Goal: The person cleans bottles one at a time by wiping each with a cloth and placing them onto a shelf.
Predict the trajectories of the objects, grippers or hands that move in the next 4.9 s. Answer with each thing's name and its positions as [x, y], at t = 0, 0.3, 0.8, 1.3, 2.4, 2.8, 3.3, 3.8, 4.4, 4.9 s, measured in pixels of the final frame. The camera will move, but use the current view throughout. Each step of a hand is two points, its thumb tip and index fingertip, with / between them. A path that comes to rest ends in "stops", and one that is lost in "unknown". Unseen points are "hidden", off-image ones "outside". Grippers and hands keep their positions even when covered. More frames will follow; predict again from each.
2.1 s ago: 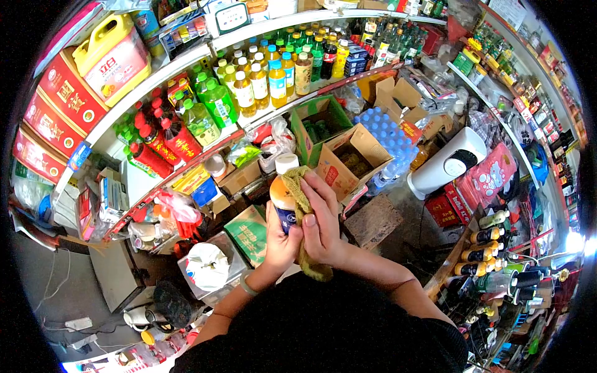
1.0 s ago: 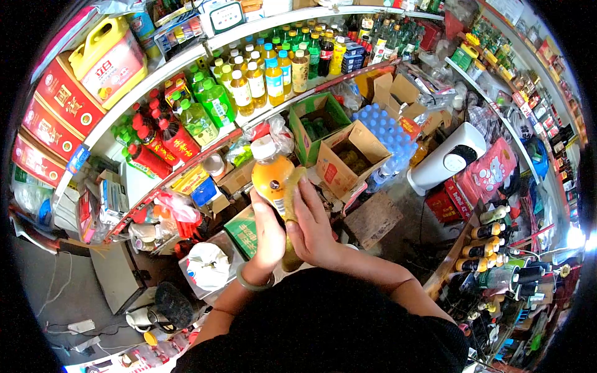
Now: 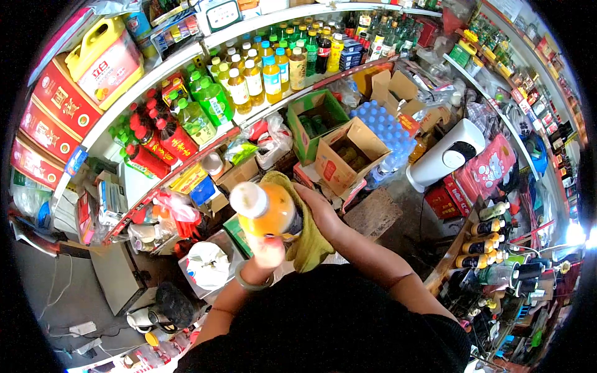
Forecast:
milk tea bottle with blue label: [271, 212] [258, 211] [254, 217] [273, 193] [275, 213] [276, 224] [240, 216] [117, 199] [120, 166] [125, 158]
yellow-green cloth: [304, 228] [313, 212] [315, 249] [326, 213] [293, 209] [303, 260] [279, 234] [302, 218] [312, 231] [307, 226]
left hand: [270, 238]/[252, 197] [209, 223]/[247, 186] [209, 250]/[242, 188] [224, 207]/[245, 170] [290, 223]/[268, 188] [306, 231]/[254, 204] [254, 223]/[229, 206] [125, 196]/[113, 201] [128, 165]/[117, 168] [134, 169]/[127, 168]
right hand: [297, 185]/[277, 185] [335, 198]/[306, 188] [300, 197]/[282, 198] [335, 192]/[315, 184] [300, 198]/[286, 192] [296, 198]/[272, 204] [268, 192]/[264, 202] [307, 188]/[299, 193] [326, 200]/[315, 203] [318, 196]/[307, 199]

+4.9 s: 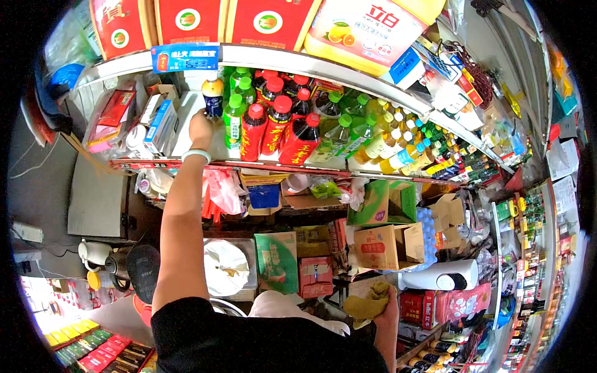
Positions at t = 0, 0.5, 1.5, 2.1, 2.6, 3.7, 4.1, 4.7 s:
milk tea bottle with blue label: [431, 365] [431, 365] [431, 365] [434, 364] [447, 335] [414, 309] [410, 302] [408, 294]
yellow-green cloth: [368, 303] [370, 312] [420, 367] [420, 372] [446, 343] [462, 299] [443, 300] [451, 296]
left hand: [215, 118]/[206, 109] [216, 105]/[212, 98] [305, 253]/[304, 245] [357, 287]/[357, 280] [399, 318]/[403, 308] [425, 319]/[421, 325] [419, 323]/[413, 308] [413, 321]/[418, 301]
right hand: [392, 286]/[381, 283] [395, 298]/[385, 294] [443, 372]/outside [437, 365]/[438, 369] [449, 339]/[454, 337] [465, 301]/[466, 287] [434, 310]/[442, 303] [443, 304]/[454, 292]

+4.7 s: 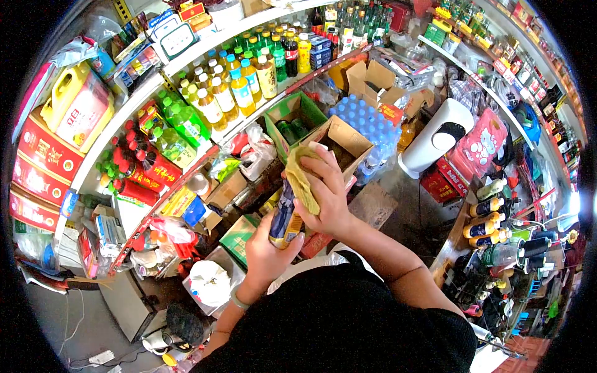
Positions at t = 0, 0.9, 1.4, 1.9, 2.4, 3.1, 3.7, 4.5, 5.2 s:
milk tea bottle with blue label: [293, 205] [312, 219] [284, 195] [301, 214] [268, 178] [262, 186] [237, 202] [303, 227] [297, 214]
yellow-green cloth: [301, 177] [340, 214] [306, 205] [298, 185] [273, 236] [314, 229] [291, 240] [304, 217] [317, 219]
left hand: [301, 236]/[280, 211] [295, 242]/[320, 231] [261, 219]/[277, 201] [266, 237]/[291, 214] [219, 224]/[268, 199] [263, 220]/[286, 204] [267, 231]/[258, 195] [308, 244]/[291, 210] [284, 229]/[284, 201]
right hand: [298, 196]/[297, 171] [337, 160]/[297, 171] [318, 203]/[297, 176] [303, 204]/[294, 184] [280, 262]/[272, 250] [308, 244]/[294, 249] [292, 248]/[283, 222] [297, 198]/[287, 185] [308, 170]/[290, 174]

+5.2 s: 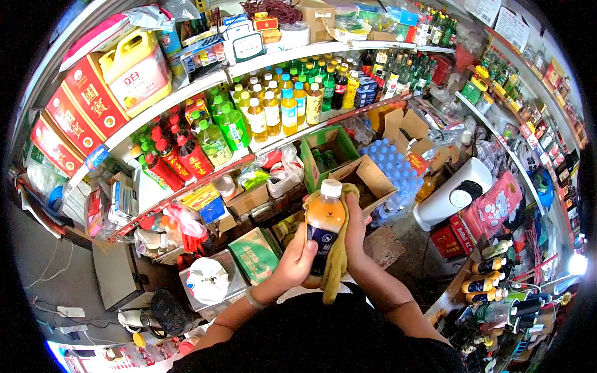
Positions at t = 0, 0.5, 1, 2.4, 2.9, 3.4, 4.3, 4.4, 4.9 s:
milk tea bottle with blue label: [324, 231] [303, 209] [302, 220] [265, 214] [308, 218] [315, 244] [271, 231] [279, 231] [169, 214]
yellow-green cloth: [340, 241] [314, 237] [319, 265] [311, 229] [324, 229] [340, 219] [302, 269] [294, 276] [335, 246]
left hand: [313, 240]/[317, 217] [301, 230]/[301, 216] [313, 250]/[276, 214] [279, 229]/[247, 213] [302, 238]/[295, 214] [306, 230]/[317, 219] [304, 242]/[264, 218] [302, 239]/[265, 216] [177, 213]/[163, 208]
right hand: [342, 196]/[325, 196] [304, 241]/[317, 204] [323, 216]/[302, 208] [312, 223]/[302, 218] [308, 216]/[317, 186] [334, 189]/[324, 198] [303, 215]/[284, 223] [294, 217]/[282, 224] [346, 210]/[335, 214]

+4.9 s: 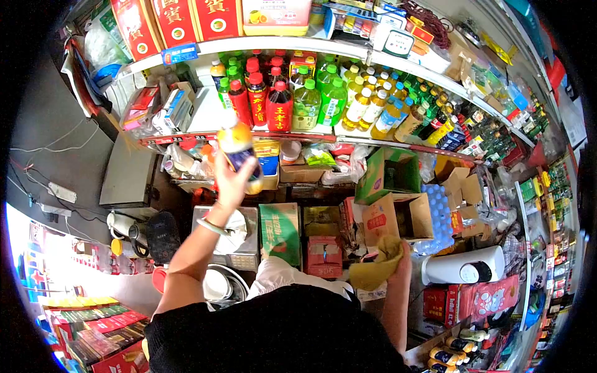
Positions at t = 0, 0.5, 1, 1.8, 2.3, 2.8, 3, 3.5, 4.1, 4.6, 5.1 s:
milk tea bottle with blue label: [240, 155] [199, 102] [213, 95] [215, 93] [216, 86] hidden hidden hidden hidden hidden hidden
milk tea bottle with blue label: [446, 356] [446, 356] [446, 356] [446, 356] [446, 356] [446, 356] [446, 356] [444, 354] [445, 347] [396, 278] [386, 261]
yellow-green cloth: [376, 265] [387, 272] [383, 273] [376, 272] [376, 278] [405, 307] [428, 333] [449, 359] [445, 350] [435, 300] [447, 259]
left hand: [254, 159]/[238, 145] [208, 103]/[200, 103] [217, 98]/[209, 89] [219, 110]/[211, 101] [219, 115]/[216, 103] [248, 158]/[227, 154] [293, 197]/[288, 185] [340, 236]/[344, 228] [367, 264]/[367, 260] [399, 301]/[407, 282] [396, 294]/[394, 277]
right hand: [404, 239]/[391, 237] [418, 260]/[409, 251] [415, 259]/[405, 253] [408, 259]/[399, 251] [407, 266]/[400, 259] [429, 307]/[424, 298] [452, 341]/[449, 335] [470, 356]/[466, 359] [453, 343]/[460, 344] [458, 274]/[449, 275] [451, 246]/[455, 255]

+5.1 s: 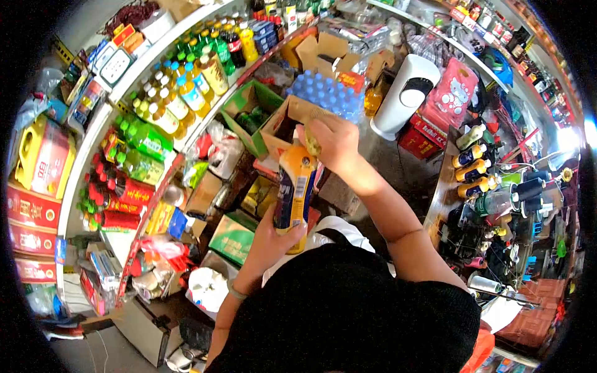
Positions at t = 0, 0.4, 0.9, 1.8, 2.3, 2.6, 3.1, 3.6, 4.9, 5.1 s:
milk tea bottle with blue label: [296, 191] [299, 191] [288, 182] [286, 185] [303, 186] [314, 204] [288, 177] [266, 164] [264, 161] [283, 170]
yellow-green cloth: [312, 145] [324, 143] [291, 195] [265, 159] [303, 196] [298, 143] [293, 196] [267, 184] [271, 219] [269, 183]
left hand: [304, 226]/[294, 210] [309, 226]/[299, 205] [293, 223]/[282, 206] [288, 227]/[268, 204] [300, 236]/[284, 202] [284, 249]/[308, 225] [289, 222]/[276, 204] [235, 204]/[258, 192] [248, 207]/[241, 191] [267, 213]/[254, 198]
right hand: [302, 130]/[316, 132] [313, 146]/[310, 127] [310, 202]/[302, 197] [276, 208]/[261, 196] [316, 158]/[302, 132] [353, 95]/[274, 98] [304, 145]/[261, 164] [270, 222]/[256, 187] [253, 202]/[263, 168] [277, 151]/[274, 147]

